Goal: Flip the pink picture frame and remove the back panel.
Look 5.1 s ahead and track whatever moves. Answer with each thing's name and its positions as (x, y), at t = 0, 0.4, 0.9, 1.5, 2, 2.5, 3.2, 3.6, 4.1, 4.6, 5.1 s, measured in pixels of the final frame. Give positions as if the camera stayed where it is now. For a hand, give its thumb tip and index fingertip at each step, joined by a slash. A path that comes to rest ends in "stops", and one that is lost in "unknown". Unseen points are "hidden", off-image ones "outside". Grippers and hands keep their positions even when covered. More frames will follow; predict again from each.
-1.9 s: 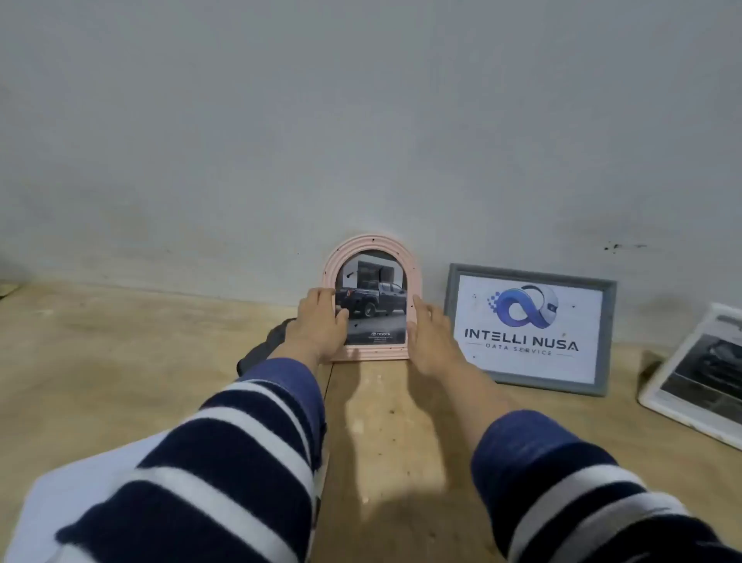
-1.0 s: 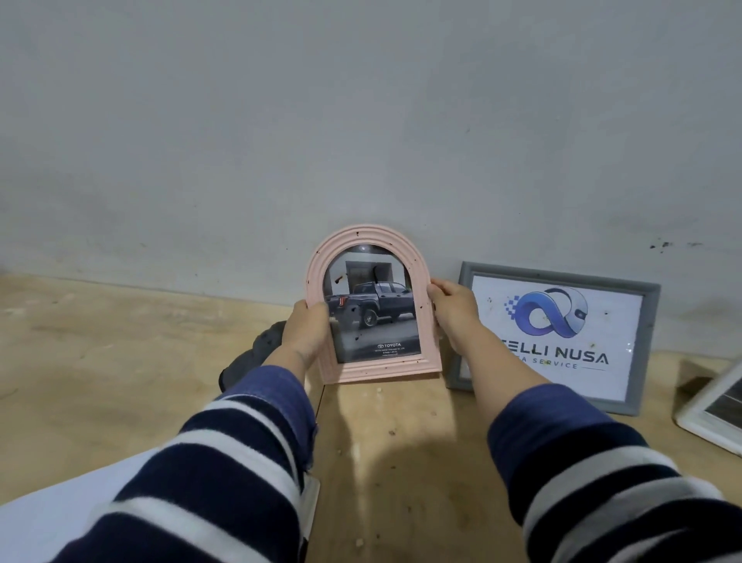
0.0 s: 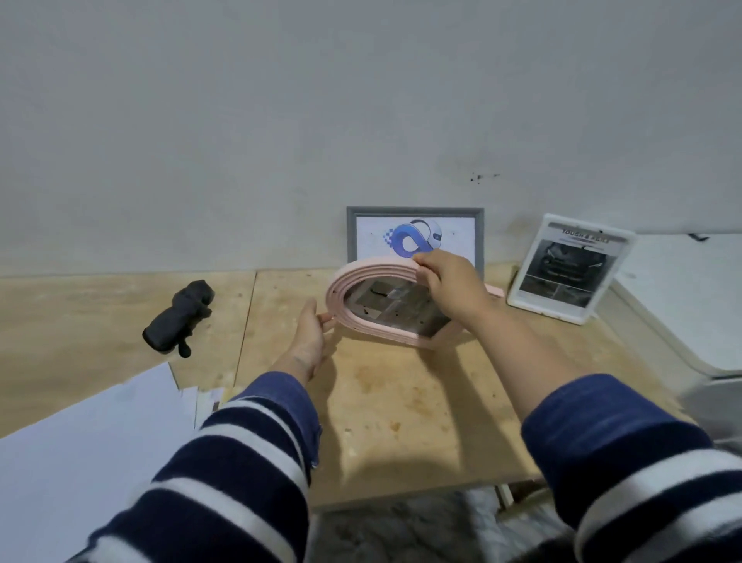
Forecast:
pink arched picture frame: (400, 304) (400, 326) (409, 381) (406, 391) stops
brown cardboard back panel: hidden hidden (407, 376) (403, 387) (402, 388) (402, 388) (397, 388) (393, 388) (397, 379) (385, 380) (407, 372)
arched truck photo with white back: (394, 304) hidden hidden hidden hidden hidden hidden hidden hidden (387, 377) (387, 377)
left hand: (314, 300)/(341, 312) (319, 307)/(348, 331) (324, 383)/(326, 368) (331, 390)/(332, 387) (339, 381)/(327, 382) (340, 379)/(324, 379) (339, 390)/(330, 398) (346, 375)/(314, 388) (346, 366)/(318, 368) (336, 370)/(321, 371) (357, 351)/(337, 342)
right hand: (422, 266)/(412, 262) (412, 326)/(405, 320) (402, 426)/(392, 415) (405, 456)/(393, 444) (487, 399)/(470, 388) (486, 400)/(471, 385) (479, 402)/(463, 392) (479, 407)/(463, 392) (476, 405)/(466, 402) (475, 408)/(466, 398) (499, 384)/(482, 381)

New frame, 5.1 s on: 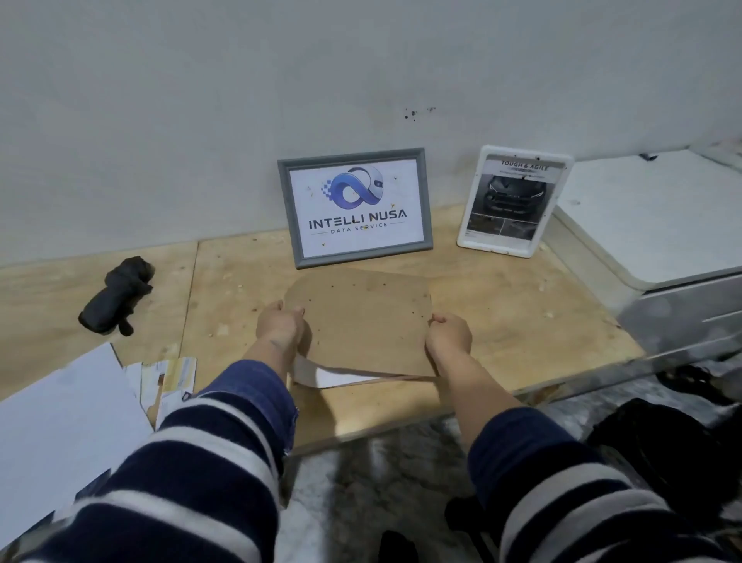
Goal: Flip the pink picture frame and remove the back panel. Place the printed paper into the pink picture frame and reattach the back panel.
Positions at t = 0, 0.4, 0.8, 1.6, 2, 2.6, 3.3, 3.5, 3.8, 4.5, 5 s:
brown cardboard back panel: (363, 323) (462, 328) (484, 327) (498, 326) (497, 311) stops
arched truck photo with white back: (330, 377) (330, 377) (330, 377) (330, 377) (350, 333) (346, 334) (304, 302) (227, 311) (111, 325) outside outside
left hand: (298, 307)/(279, 301) (408, 309)/(396, 293) (463, 331)/(441, 304) (399, 311)/(388, 291) (314, 342)/(303, 327) (316, 350)/(304, 338) (253, 331)/(229, 321) (177, 346)/(147, 336) (44, 366)/(31, 357) (4, 366)/(16, 352) (22, 372)/(6, 355)
right hand: (439, 322)/(425, 321) (552, 345)/(534, 337) (542, 332)/(565, 324) (469, 329)/(487, 310) (401, 333)/(409, 326) (405, 329)/(397, 327) (368, 297)/(357, 291) (301, 300)/(290, 299) (196, 312)/(183, 314) (74, 337)/(47, 339) (110, 336)/(105, 325)

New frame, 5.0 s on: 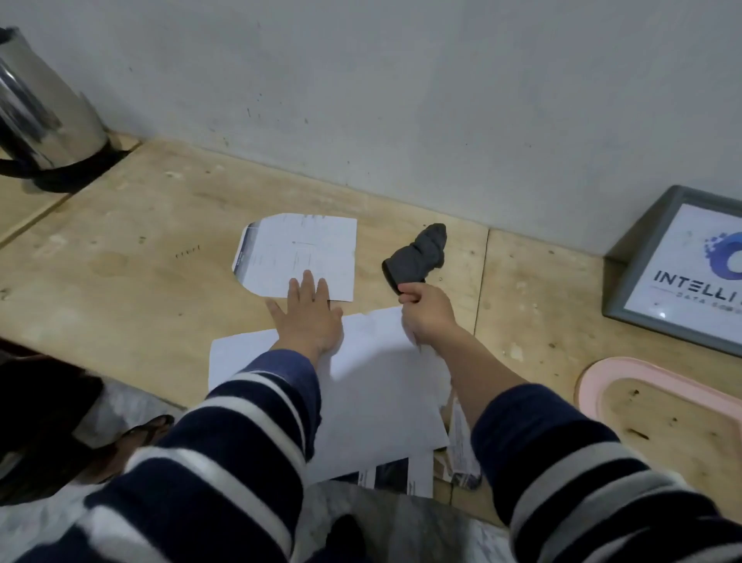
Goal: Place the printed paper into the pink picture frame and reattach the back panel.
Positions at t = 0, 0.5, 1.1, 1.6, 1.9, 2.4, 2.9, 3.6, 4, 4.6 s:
printed car brochure paper: (391, 476) (391, 476) (421, 412) (371, 348) (374, 340) (451, 392) (480, 421) (545, 387) (692, 420) (733, 472)
large white paper sheet: (342, 389) (342, 389) (305, 405) (264, 389) (263, 379) (296, 368) (341, 371) (298, 341) stops
white and orange patterned leaflet: (460, 447) (462, 420) (466, 437) (434, 422) (447, 414) (525, 430) (551, 476) stops
left hand: (334, 303)/(320, 277) (432, 436)/(390, 356) (401, 422)/(404, 396) (357, 370)/(359, 355) (359, 360)/(352, 344) (427, 385)/(423, 391) (473, 444)/(445, 437) (429, 428)/(425, 404) (577, 398)/(542, 371) (636, 430)/(621, 393)
right hand: (413, 306)/(402, 288) (474, 394)/(455, 370) (475, 422)/(490, 385) (444, 429)/(493, 387) (481, 416)/(512, 370) (519, 421)/(563, 368) (481, 401)/(467, 406) (629, 423)/(613, 400) outside outside

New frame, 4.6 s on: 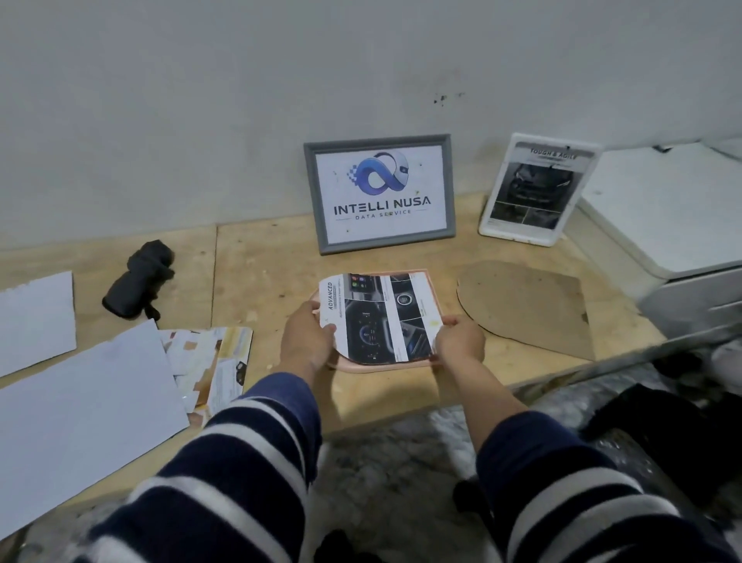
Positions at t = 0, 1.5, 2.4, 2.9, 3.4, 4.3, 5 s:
brown cardboard back panel: (525, 306) (522, 304) (461, 286) (385, 309) (379, 321) (378, 320) (386, 320)
left hand: (330, 325)/(319, 305) (486, 312)/(471, 289) (403, 278)/(387, 281) (327, 318)/(296, 311) (346, 338)/(311, 331) (359, 356)/(302, 327) (397, 345)/(384, 277)
right hand: (450, 336)/(440, 317) (585, 324)/(587, 317) (525, 279)/(512, 281) (454, 300)/(448, 281) (440, 311)/(441, 290) (413, 350)/(430, 310) (441, 333)/(425, 297)

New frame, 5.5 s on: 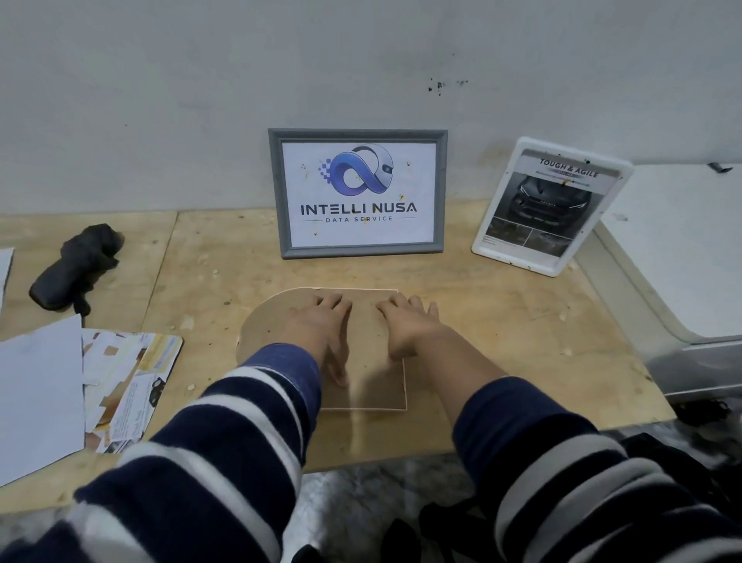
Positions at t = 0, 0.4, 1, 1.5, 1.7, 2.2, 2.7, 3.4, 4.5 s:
pink arched picture frame: (330, 349) (330, 349) (330, 349) (330, 349) (330, 349) (328, 348) (320, 327) (308, 256) (151, 296)
brown cardboard back panel: (342, 348) (334, 349) (321, 347) (321, 347) (321, 347) (322, 351) (312, 321) hidden hidden
left hand: (340, 381)/(347, 295) (341, 379)/(346, 296) (280, 384)/(268, 330) (280, 383)/(268, 327) (279, 382)/(272, 332) (278, 370)/(273, 340) (262, 346)/(272, 334) (276, 254)/(272, 243) (38, 319)/(72, 322)
right hand: (399, 348)/(381, 302) (399, 344)/(375, 296) (328, 382)/(303, 335) (309, 391)/(300, 345) (306, 398)/(305, 397) (314, 421)/(306, 417) (308, 341)/(299, 347) (309, 245)/(311, 249) (204, 245)/(195, 254)

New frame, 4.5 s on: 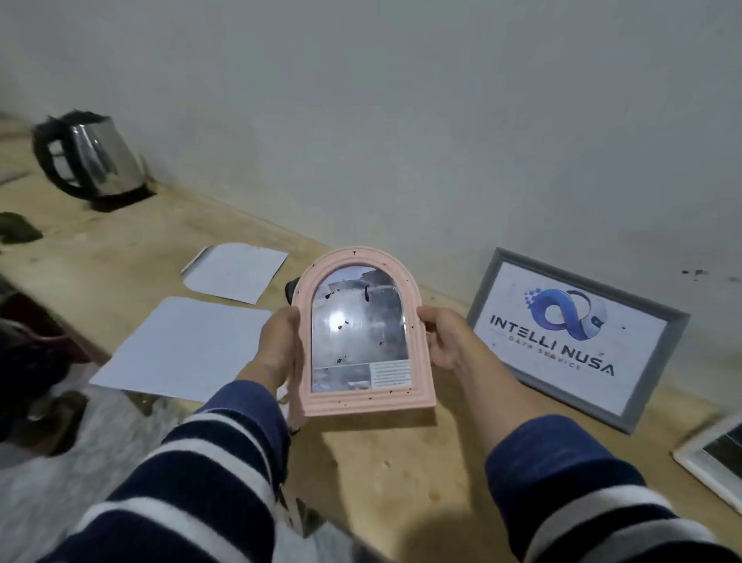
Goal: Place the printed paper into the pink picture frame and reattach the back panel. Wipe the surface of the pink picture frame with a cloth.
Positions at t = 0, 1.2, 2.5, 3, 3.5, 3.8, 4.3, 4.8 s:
pink arched picture frame: (361, 332) (249, 277) (404, 406) stops
printed car brochure paper: (359, 330) (251, 274) (405, 400) stops
dark gray cloth: (291, 289) (321, 278) (455, 353) (427, 344) (440, 358) (456, 381) (452, 416) (436, 459)
left hand: (301, 314)/(313, 325) (201, 256)/(211, 267) (373, 355)/(367, 357) (370, 363)/(362, 365) (379, 370)/(362, 364) stops
right hand: (416, 315)/(409, 320) (333, 282)/(334, 277) (470, 352)/(442, 337) (438, 351)/(413, 335) (453, 362)/(430, 345) (474, 390)/(447, 364) (474, 435)/(453, 397) (445, 483)/(442, 441)

